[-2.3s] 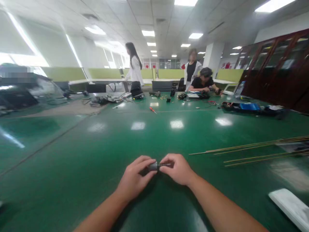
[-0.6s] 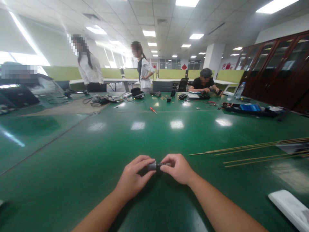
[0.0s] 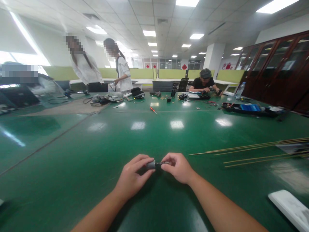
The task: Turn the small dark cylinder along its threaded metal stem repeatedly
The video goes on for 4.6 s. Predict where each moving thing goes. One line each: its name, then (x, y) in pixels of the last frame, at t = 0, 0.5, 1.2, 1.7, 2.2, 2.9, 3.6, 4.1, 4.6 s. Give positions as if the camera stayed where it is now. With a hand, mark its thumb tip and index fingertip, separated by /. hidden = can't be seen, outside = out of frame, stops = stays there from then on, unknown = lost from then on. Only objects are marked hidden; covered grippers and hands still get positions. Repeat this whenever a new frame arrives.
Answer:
small dark cylinder with threaded metal stem: (152, 165) (151, 164) (150, 162) (149, 162) (148, 161) (146, 159) hidden hidden hidden
left hand: (152, 168)/(154, 161) (151, 168)/(153, 160) (150, 167)/(151, 159) (148, 166)/(151, 159) (148, 165)/(150, 158) (147, 164)/(146, 157) unknown
right hand: (162, 168)/(162, 165) (162, 167)/(163, 164) (163, 165)/(164, 163) (163, 165)/(165, 162) (163, 164)/(165, 162) (169, 152)/(169, 159) (170, 146)/(170, 158) (168, 150)/(169, 157) (162, 163)/(162, 167)

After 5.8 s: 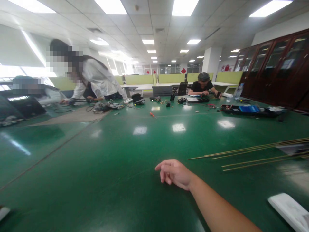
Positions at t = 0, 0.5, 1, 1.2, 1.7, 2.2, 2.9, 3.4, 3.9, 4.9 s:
small dark cylinder with threaded metal stem: hidden hidden (117, 170) (148, 159) (153, 169) stops
right hand: (160, 167)/(157, 171) (160, 168)/(157, 171) (160, 167)/(158, 167) (166, 167)/(163, 156) (162, 175)/(159, 164) (161, 175)/(159, 167) (160, 172)/(158, 171) stops

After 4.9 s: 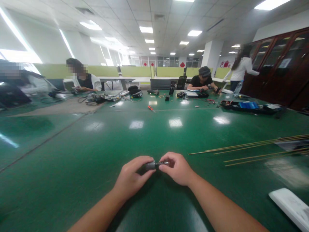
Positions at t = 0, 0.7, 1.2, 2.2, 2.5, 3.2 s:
small dark cylinder with threaded metal stem: (152, 165) (151, 164) (150, 163) (149, 162) stops
left hand: (153, 170)/(153, 162) (152, 169)/(152, 160) (151, 168)/(151, 160) (150, 166)/(149, 159) stops
right hand: (160, 167)/(160, 166) (161, 166)/(161, 164) (161, 164)/(161, 163) (162, 162)/(163, 161) stops

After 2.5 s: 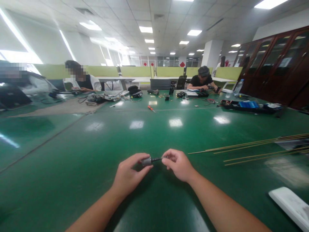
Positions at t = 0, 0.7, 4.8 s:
right hand: (163, 161)/(163, 159) (164, 160)/(164, 159) (163, 161)/(157, 164)

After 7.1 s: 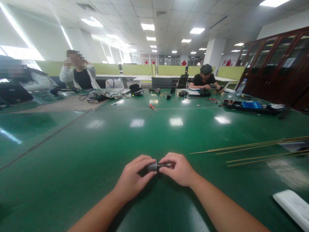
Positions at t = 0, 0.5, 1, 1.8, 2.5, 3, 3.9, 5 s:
small dark cylinder with threaded metal stem: (154, 167) (153, 167) (153, 166) (152, 165) (152, 165) (151, 164) (150, 163) (149, 162)
left hand: (154, 170)/(156, 164) (153, 170)/(156, 163) (153, 170)/(155, 163) (153, 170)/(155, 162) (153, 169)/(154, 161) (152, 168)/(153, 161) (151, 167)/(153, 160) (149, 166)/(151, 158)
right hand: (160, 170)/(158, 166) (160, 169)/(159, 166) (161, 169)/(160, 165) (161, 170)/(161, 165) (162, 167)/(162, 164) (163, 167)/(163, 164) (162, 165)/(163, 163) (164, 163)/(166, 162)

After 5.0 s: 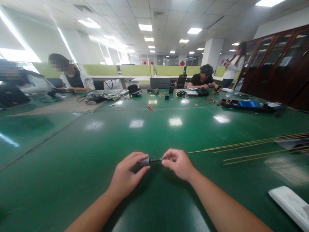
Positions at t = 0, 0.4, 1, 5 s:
right hand: (162, 163)/(164, 161) (162, 162)/(164, 160) (163, 161)/(164, 160) (161, 163)/(156, 159)

